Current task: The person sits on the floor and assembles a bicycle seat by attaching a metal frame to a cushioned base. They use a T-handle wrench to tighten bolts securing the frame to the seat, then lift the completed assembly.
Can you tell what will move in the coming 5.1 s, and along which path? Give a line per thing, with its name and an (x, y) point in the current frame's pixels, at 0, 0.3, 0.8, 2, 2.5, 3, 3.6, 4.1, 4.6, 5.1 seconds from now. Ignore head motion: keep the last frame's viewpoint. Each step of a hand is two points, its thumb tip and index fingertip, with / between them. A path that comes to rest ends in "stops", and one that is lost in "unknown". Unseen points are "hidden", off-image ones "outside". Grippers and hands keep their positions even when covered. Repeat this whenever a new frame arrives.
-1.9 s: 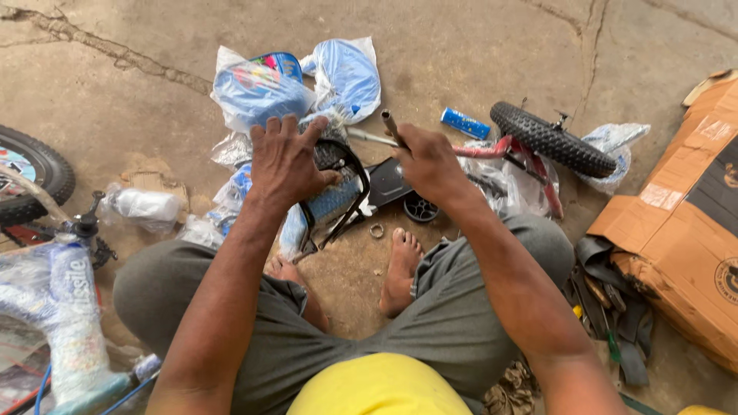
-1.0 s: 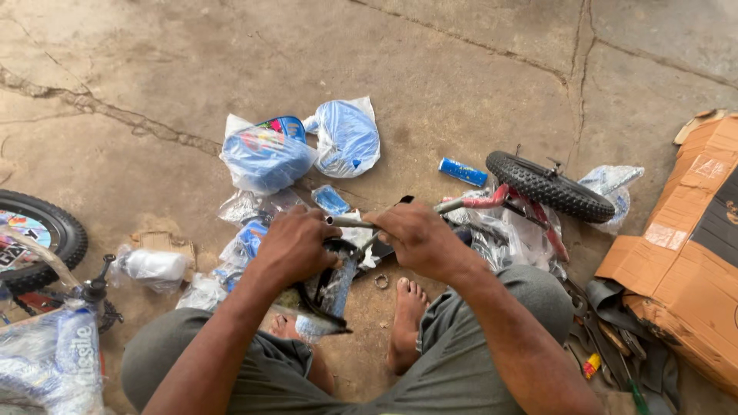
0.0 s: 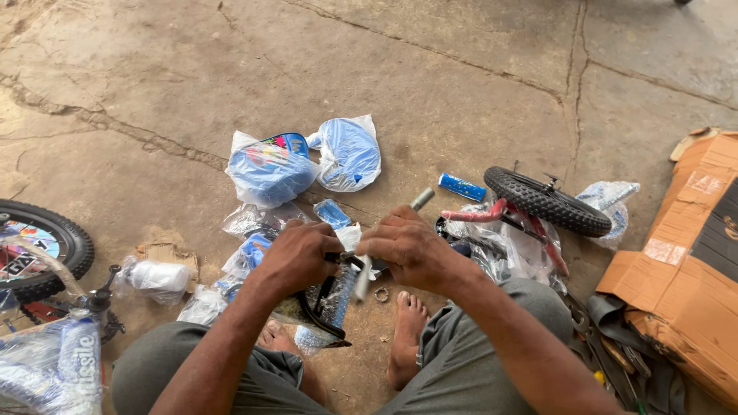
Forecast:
three-way metal socket wrench: (381, 240) (377, 244) (377, 242) (380, 234) (376, 244) (361, 244) (374, 247) (382, 249) (386, 248) (381, 244)
left hand: (341, 271)/(343, 256) (347, 274)/(345, 256) (345, 267)/(345, 253) (325, 270)/(323, 250) (327, 266)/(328, 256) (328, 258)/(325, 258) (347, 270)/(346, 264) (349, 272)/(346, 264) (351, 265)/(351, 266) (344, 265)/(344, 268)
right hand: (368, 265)/(356, 253) (379, 262)/(358, 254) (380, 252)/(359, 250) (391, 235)/(380, 236) (374, 251)/(368, 245) (352, 233)/(359, 243) (389, 224)/(353, 219) (378, 251)/(409, 260) (371, 259)/(399, 246) (372, 254)/(390, 238)

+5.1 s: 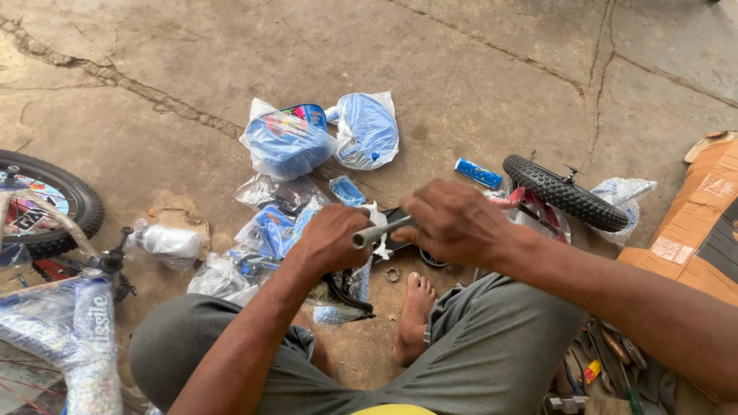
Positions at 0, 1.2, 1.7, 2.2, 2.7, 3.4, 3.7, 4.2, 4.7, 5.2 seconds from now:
blue padded seat with black metal frame: (340, 273) (339, 274) (341, 273) (341, 278) (338, 275) (327, 274) (319, 250) (333, 254) (334, 256) (331, 271)
three-way metal socket wrench: (406, 224) (406, 232) (415, 221) (406, 219) (403, 245) (423, 244) (427, 225) (416, 229) (413, 231) (421, 241)
left hand: (360, 242)/(359, 245) (361, 246)/(365, 243) (374, 243)/(367, 241) (377, 257)/(372, 250) (371, 253)/(361, 237) (380, 255)/(369, 234) (332, 225)/(310, 207) (356, 207)/(337, 207) (359, 209)/(340, 209) (365, 218)/(351, 211)
right hand: (396, 233)/(415, 217) (400, 225)/(417, 226) (425, 235)/(407, 219) (394, 234)/(410, 243) (403, 262)/(385, 246) (398, 227)/(390, 240) (402, 222)/(396, 216) (398, 228)/(389, 227) (398, 241)/(387, 234) (400, 229)/(397, 239)

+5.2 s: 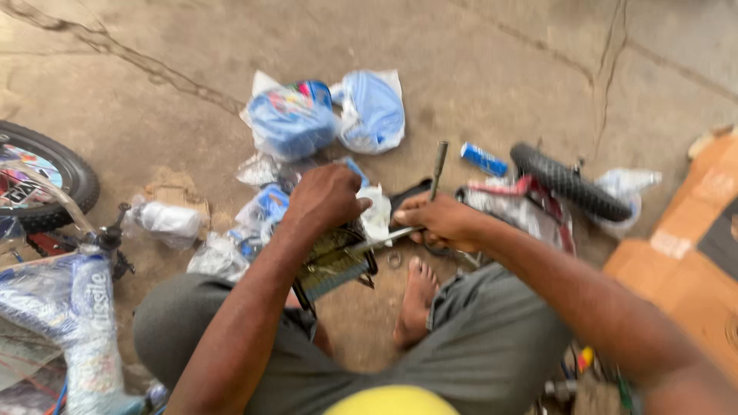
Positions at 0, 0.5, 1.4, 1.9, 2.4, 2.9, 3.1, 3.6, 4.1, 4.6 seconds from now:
blue padded seat with black metal frame: (332, 254) (329, 228) (392, 131) (306, 121) (373, 184) (372, 187) (365, 187) (336, 220) (352, 246) (350, 250)
three-way metal socket wrench: (424, 226) (372, 212) (411, 187) (431, 174) (443, 163) (439, 155) (431, 155) (389, 206) (386, 221) (376, 211)
left hand: (368, 201)/(354, 193) (344, 137)/(344, 132) (299, 154)/(328, 142) (260, 137)/(271, 103) (362, 186)/(341, 146) (358, 186)/(339, 152) (352, 185)/(335, 158) (335, 187)/(318, 181) (354, 217)/(323, 208) (339, 230)/(341, 212)
right hand: (403, 213)/(400, 223) (345, 217)/(356, 195) (517, 151)/(475, 110) (438, 154)/(424, 162) (415, 149)/(406, 147) (413, 146)/(399, 152) (415, 141)/(403, 150) (384, 209)/(380, 193) (397, 227)/(393, 222) (376, 215)/(363, 215)

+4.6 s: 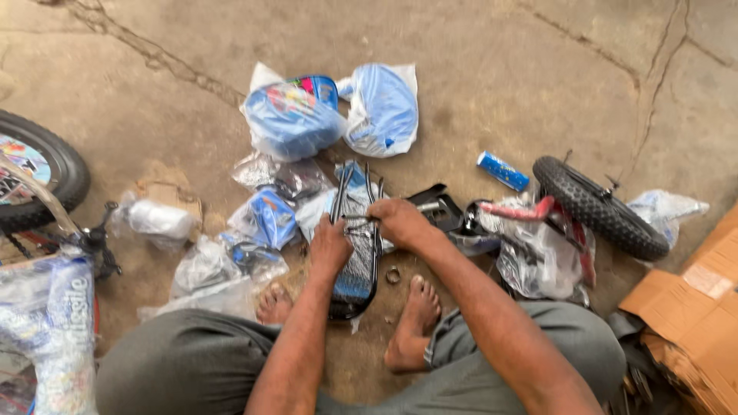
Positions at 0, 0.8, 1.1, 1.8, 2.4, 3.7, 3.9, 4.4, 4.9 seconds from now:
three-way metal socket wrench: (383, 214) (364, 191) (368, 205) (354, 198) (349, 199) (362, 207) (361, 199) (363, 202) (375, 208)
left hand: (343, 232)/(346, 212) (345, 220)/(342, 214) (354, 220)/(344, 215) (358, 219)/(348, 216) (352, 221)/(343, 221) (349, 241)/(347, 213) (356, 236)/(351, 221) (356, 229)/(350, 225) (351, 233)/(351, 224)
right hand: (382, 219)/(369, 218) (364, 217)/(357, 219) (351, 204)/(356, 210) (336, 202)/(355, 209) (343, 214)/(358, 208) (355, 214)/(368, 210) (343, 199)/(367, 200) (363, 223)/(351, 205) (360, 220)/(366, 211)

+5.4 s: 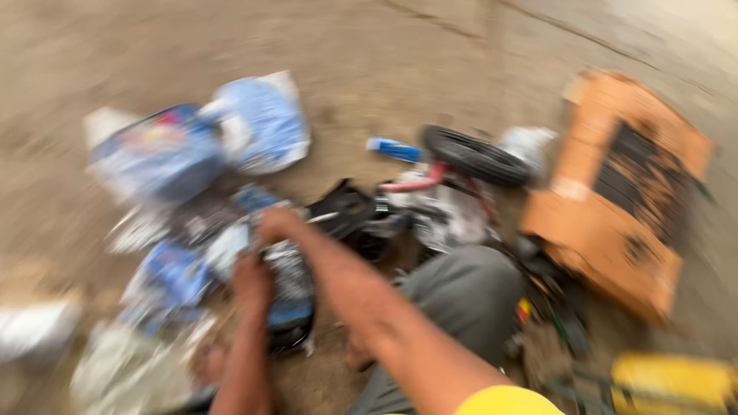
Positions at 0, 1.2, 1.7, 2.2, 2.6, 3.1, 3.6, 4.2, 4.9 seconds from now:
blue padded seat with black metal frame: (287, 286) (278, 276) (279, 273) (286, 275) (272, 278) stops
three-way metal socket wrench: (283, 227) (312, 218) (309, 225) (307, 215) (296, 225) (295, 231) (297, 224) (301, 231) (301, 230)
left hand: (262, 260)/(261, 245) (252, 249)/(250, 238) (225, 254)/(222, 245) (256, 241)/(261, 237) (304, 248)/(295, 229) (304, 235)/(299, 232) (301, 233)/(299, 229) (303, 237)/(301, 237) (302, 235)/(299, 237)
right hand: (248, 251)/(260, 238) (310, 228)/(305, 221) (307, 231)/(303, 234) (301, 231)/(297, 239) (293, 226)/(298, 233) (284, 231)/(295, 228) (295, 230)/(307, 219) (288, 227)/(304, 240) (297, 234)/(291, 222)

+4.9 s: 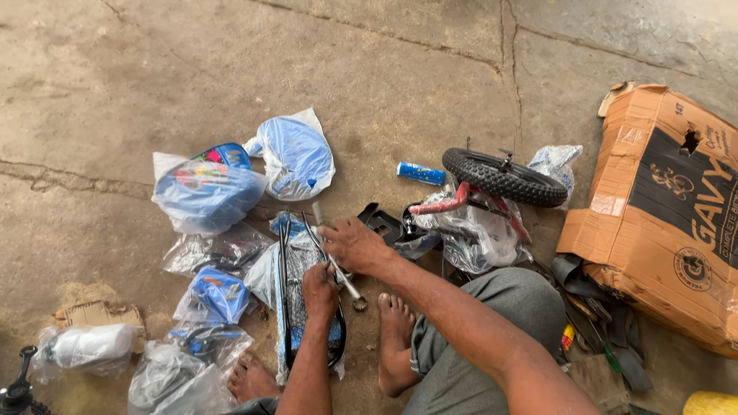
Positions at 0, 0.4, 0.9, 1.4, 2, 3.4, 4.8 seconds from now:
blue padded seat with black metal frame: (306, 302) (306, 301) (310, 298) (298, 284) (298, 274) stops
three-way metal socket wrench: (333, 256) (332, 253) (323, 249) (314, 246) (308, 248) (323, 248) (305, 247)
left hand: (335, 261)/(332, 263) (334, 261)/(331, 257) (335, 265)/(332, 259) (328, 265)/(327, 263) (325, 266)/(329, 265) (336, 272)/(329, 258) (340, 262)/(330, 248)
right hand: (330, 260)/(324, 248) (329, 266)/(331, 255) (312, 267)/(319, 255) (308, 260)/(313, 258) (303, 265)/(310, 263) (328, 266)/(322, 263) (303, 257)/(305, 252)

